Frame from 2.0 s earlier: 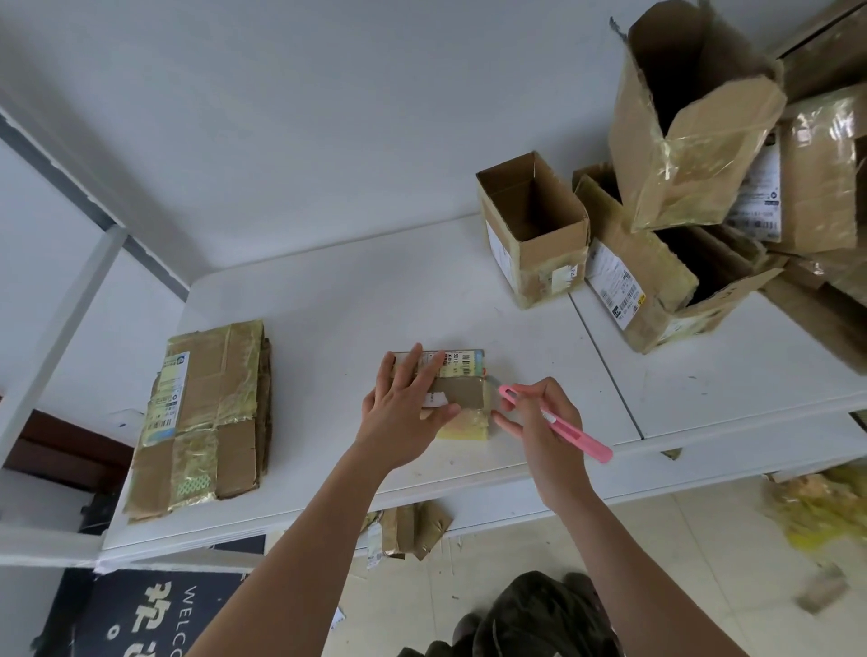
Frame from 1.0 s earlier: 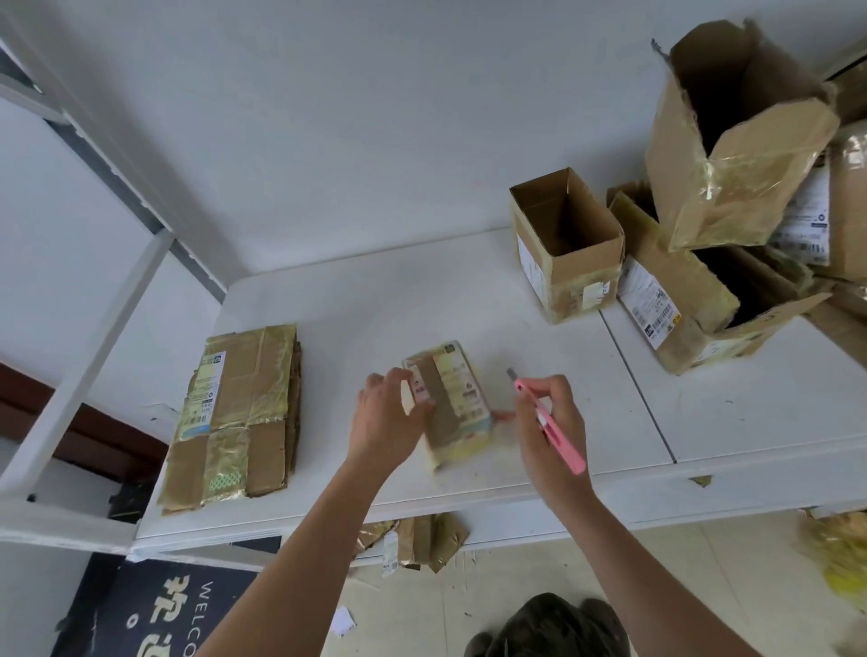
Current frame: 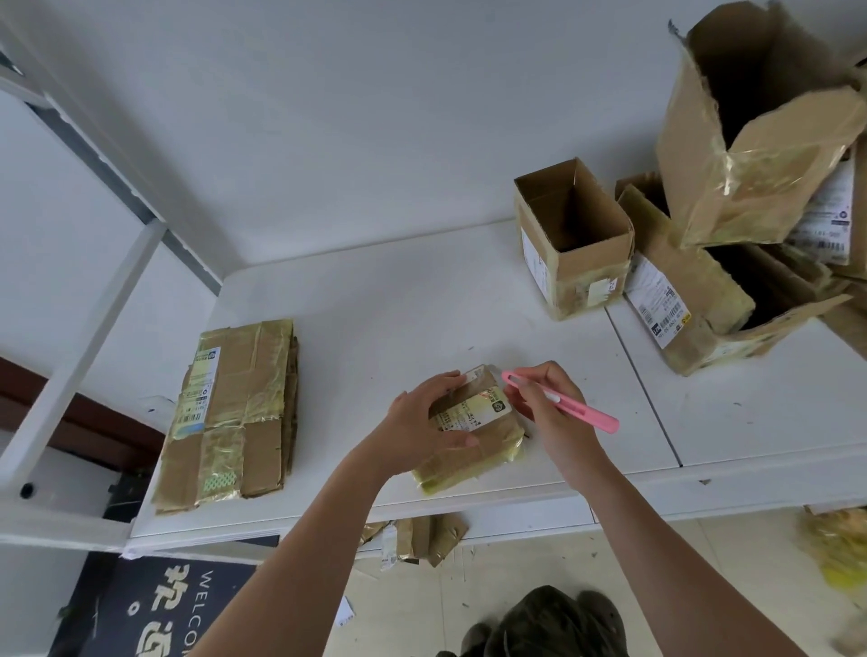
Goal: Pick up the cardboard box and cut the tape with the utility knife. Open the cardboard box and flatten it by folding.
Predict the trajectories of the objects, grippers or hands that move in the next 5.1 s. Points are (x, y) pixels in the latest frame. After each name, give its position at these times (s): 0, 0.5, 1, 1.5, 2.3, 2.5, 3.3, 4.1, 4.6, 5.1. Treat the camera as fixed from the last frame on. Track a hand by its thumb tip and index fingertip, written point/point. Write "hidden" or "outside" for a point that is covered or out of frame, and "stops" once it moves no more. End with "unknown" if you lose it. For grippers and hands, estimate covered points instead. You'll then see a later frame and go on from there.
small taped cardboard box: (465, 425) (459, 434) (456, 436) (458, 434) (457, 435) (457, 434) (439, 422) (423, 430) stops
pink utility knife: (558, 400) (547, 402) (549, 402) (572, 418) (564, 415) (574, 425) (557, 417) (562, 397) stops
left hand: (479, 440)/(466, 379) (465, 444)/(455, 376) (465, 442)/(458, 376) (467, 441)/(459, 375) (466, 441)/(459, 378) (467, 442)/(459, 378) (419, 395)/(395, 370) (414, 429)/(406, 426) (415, 425)/(406, 424) (416, 422)/(405, 419)
right hand: (514, 383)/(513, 385) (506, 385)/(505, 388) (507, 387)/(507, 391) (527, 406)/(526, 412) (521, 406)/(522, 412) (530, 414)/(529, 422) (571, 410)/(555, 368) (417, 429)/(438, 404) (432, 424)/(441, 400) (446, 414)/(446, 391)

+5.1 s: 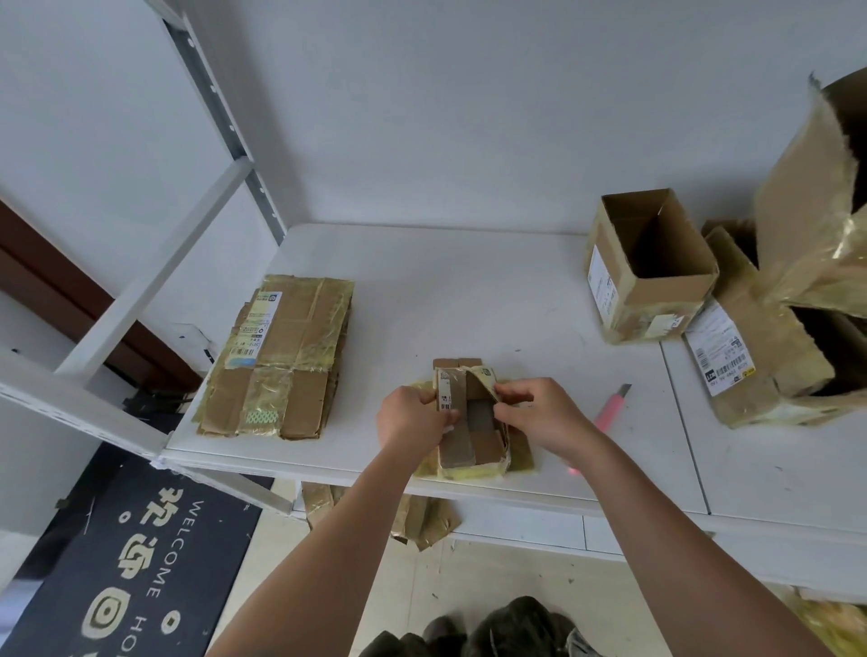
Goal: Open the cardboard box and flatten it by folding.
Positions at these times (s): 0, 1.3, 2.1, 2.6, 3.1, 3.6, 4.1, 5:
small taped cardboard box: (466, 417) (489, 393) (485, 390) (489, 390) (503, 394) (489, 411) (506, 354) (464, 400)
left hand: (458, 408)/(446, 402) (459, 367)/(453, 334) (474, 396)/(449, 366) (469, 395)/(458, 364) (483, 364)/(472, 344) (456, 360)/(463, 369) (485, 366)/(418, 330) (403, 413)/(401, 377)
right hand: (492, 407)/(493, 385) (525, 384)/(525, 348) (485, 421)/(502, 378) (494, 401)/(509, 367) (516, 364)/(532, 352) (501, 394)/(536, 369) (559, 333)/(566, 355) (482, 418)/(473, 396)

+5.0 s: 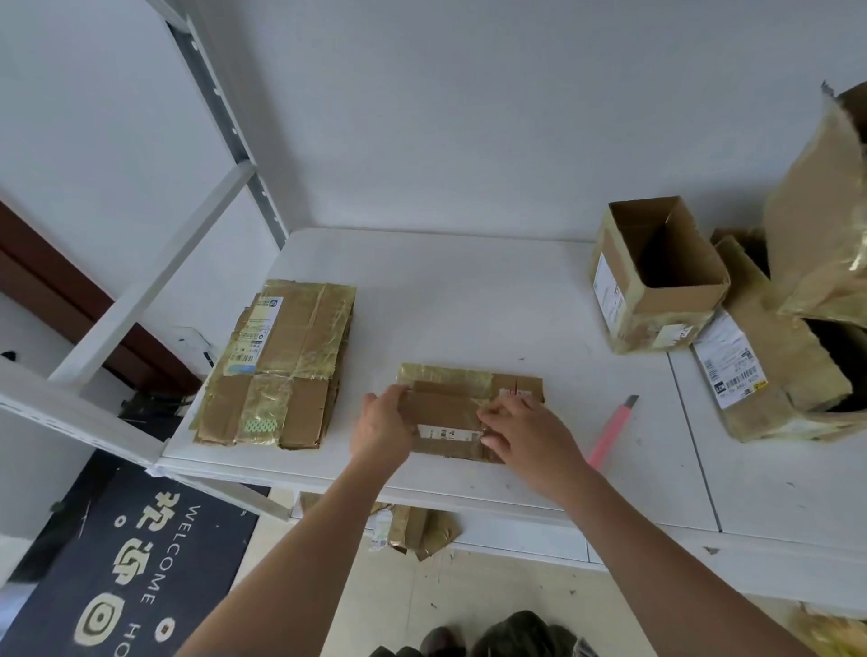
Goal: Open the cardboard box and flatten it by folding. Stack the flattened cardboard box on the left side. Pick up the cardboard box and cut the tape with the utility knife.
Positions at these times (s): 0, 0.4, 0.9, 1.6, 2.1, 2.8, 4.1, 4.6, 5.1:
small taped cardboard box: (467, 410) (467, 402) (326, 333) (292, 355) (272, 363) stops
pink utility knife: (611, 433) (611, 433) (611, 433) (611, 433) (611, 433) (611, 433) (604, 411) (531, 299) (509, 309)
PROYA cardboard box: (658, 275) (658, 275) (658, 275) (658, 275) (658, 275) (648, 267) (499, 379) stops
left hand: (405, 423)/(402, 386) (412, 403)/(402, 391) (266, 320)/(261, 290) (284, 403)/(281, 364) (363, 343)/(357, 313) (500, 339)/(490, 316) (512, 356)/(476, 300) (504, 358)/(459, 304) (462, 338)/(435, 303)
right hand: (486, 429)/(477, 406) (493, 422)/(482, 405) (368, 357)/(370, 337) (311, 406)/(319, 367) (427, 350)/(422, 311) (603, 314)/(612, 294) (621, 432)/(628, 420) (496, 284)/(493, 287) (481, 297)/(483, 305)

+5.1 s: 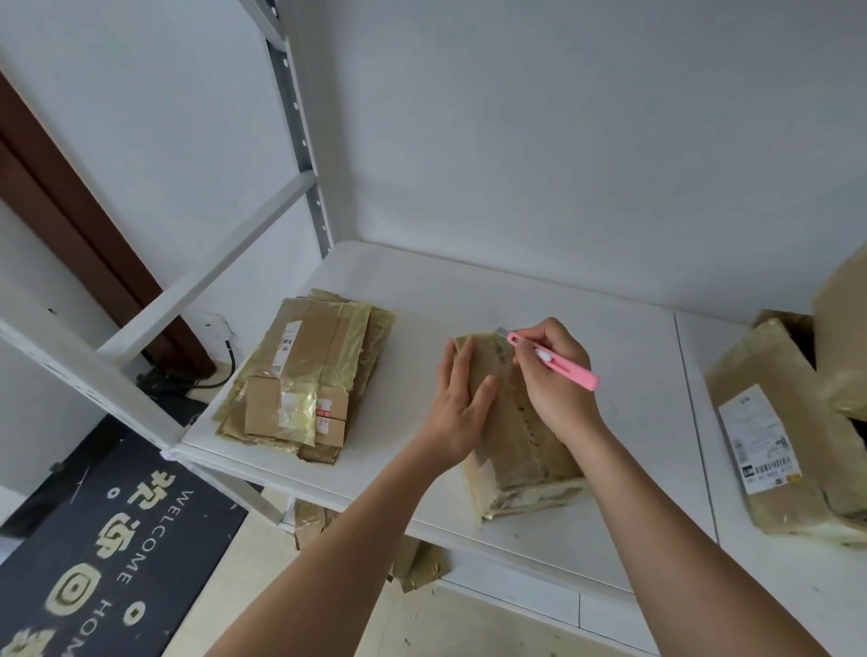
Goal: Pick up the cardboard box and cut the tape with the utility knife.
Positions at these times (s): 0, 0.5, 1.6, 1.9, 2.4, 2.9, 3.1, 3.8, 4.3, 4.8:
pink utility knife: (551, 359) (548, 384) (721, 628) (727, 525) (696, 508) (692, 501) (690, 492) (692, 571) (741, 505) (648, 530)
PROYA cardboard box: (518, 424) (522, 425) (537, 433) (538, 431) (522, 419) (521, 419) (518, 419) (517, 420) (523, 418) (489, 456)
left hand: (496, 377)/(472, 338) (490, 375)/(466, 335) (525, 378)/(505, 348) (517, 381)/(483, 353) (585, 430)/(581, 374) (583, 432)/(580, 374) (581, 431)/(578, 374) (582, 433)/(581, 376) (588, 431)/(545, 348) (576, 415)/(500, 349)
right hand: (520, 341)/(521, 349) (516, 366)/(523, 376) (666, 542)/(671, 544) (697, 466)/(678, 461) (667, 450)/(658, 457) (662, 442)/(659, 453) (656, 435)/(654, 452) (652, 497)/(644, 512) (696, 440)/(693, 455) (632, 474)/(627, 471)

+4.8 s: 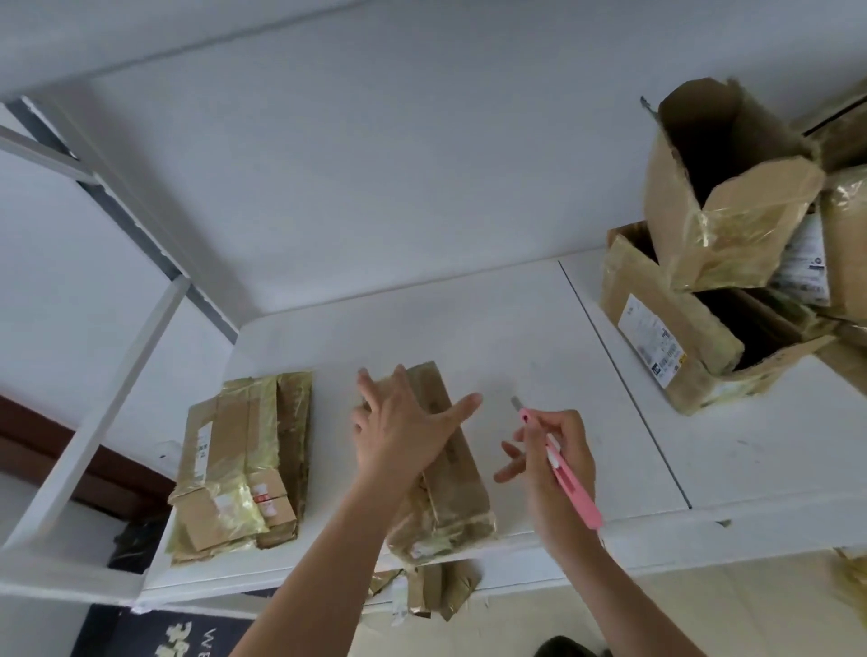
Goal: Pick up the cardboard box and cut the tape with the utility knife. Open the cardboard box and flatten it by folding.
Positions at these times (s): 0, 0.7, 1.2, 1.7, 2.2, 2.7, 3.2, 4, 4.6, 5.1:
pink utility knife: (559, 466) (589, 391) (576, 387) (574, 380) (594, 399) (626, 440) (608, 450) (589, 447) stops
PROYA cardboard box: (431, 463) (451, 432) (449, 433) (450, 433) (452, 437) (452, 439) (449, 429) (429, 431) (439, 429) (432, 432)
left hand: (473, 394)/(397, 365) (496, 443)/(476, 364) (496, 449)/(477, 369) (495, 442)/(476, 369) (497, 448)/(481, 375) (497, 445)/(479, 371) (447, 382)/(428, 351) (410, 410)/(406, 400) (405, 411)/(395, 399) (418, 414)/(382, 401)
right hand: (533, 423)/(529, 422) (546, 367)/(541, 378) (538, 365)/(535, 377) (532, 363)/(531, 377) (546, 385)/(552, 400) (569, 418)/(573, 432) (617, 440)/(602, 421) (415, 412)/(455, 391) (479, 411)/(471, 394) (452, 457)/(467, 401)

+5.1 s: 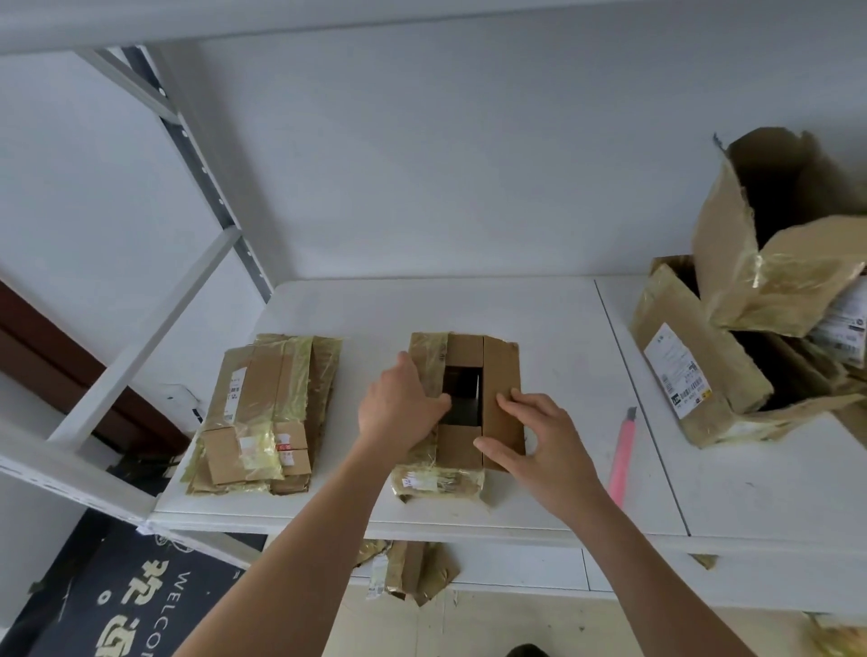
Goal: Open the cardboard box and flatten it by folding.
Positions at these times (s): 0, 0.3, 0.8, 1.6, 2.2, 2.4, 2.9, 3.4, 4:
PROYA cardboard box: (458, 413) (454, 415) (500, 405) (470, 429) (472, 442) (474, 450) (481, 453) (426, 407) (395, 413)
left hand: (447, 395)/(414, 376) (404, 384)/(394, 394) (447, 351)/(421, 319) (366, 417)/(381, 401) (433, 469)/(437, 429) (429, 469)/(438, 429) (416, 448)/(423, 413) (400, 445)/(396, 409) (390, 462)/(380, 423)
right hand: (476, 439)/(496, 391) (482, 460)/(501, 423) (559, 349)/(562, 321) (543, 472)/(485, 445) (521, 448)/(519, 376) (519, 437)/(536, 398) (527, 434)/(537, 411) (453, 432)/(464, 427) (423, 452)/(458, 405)

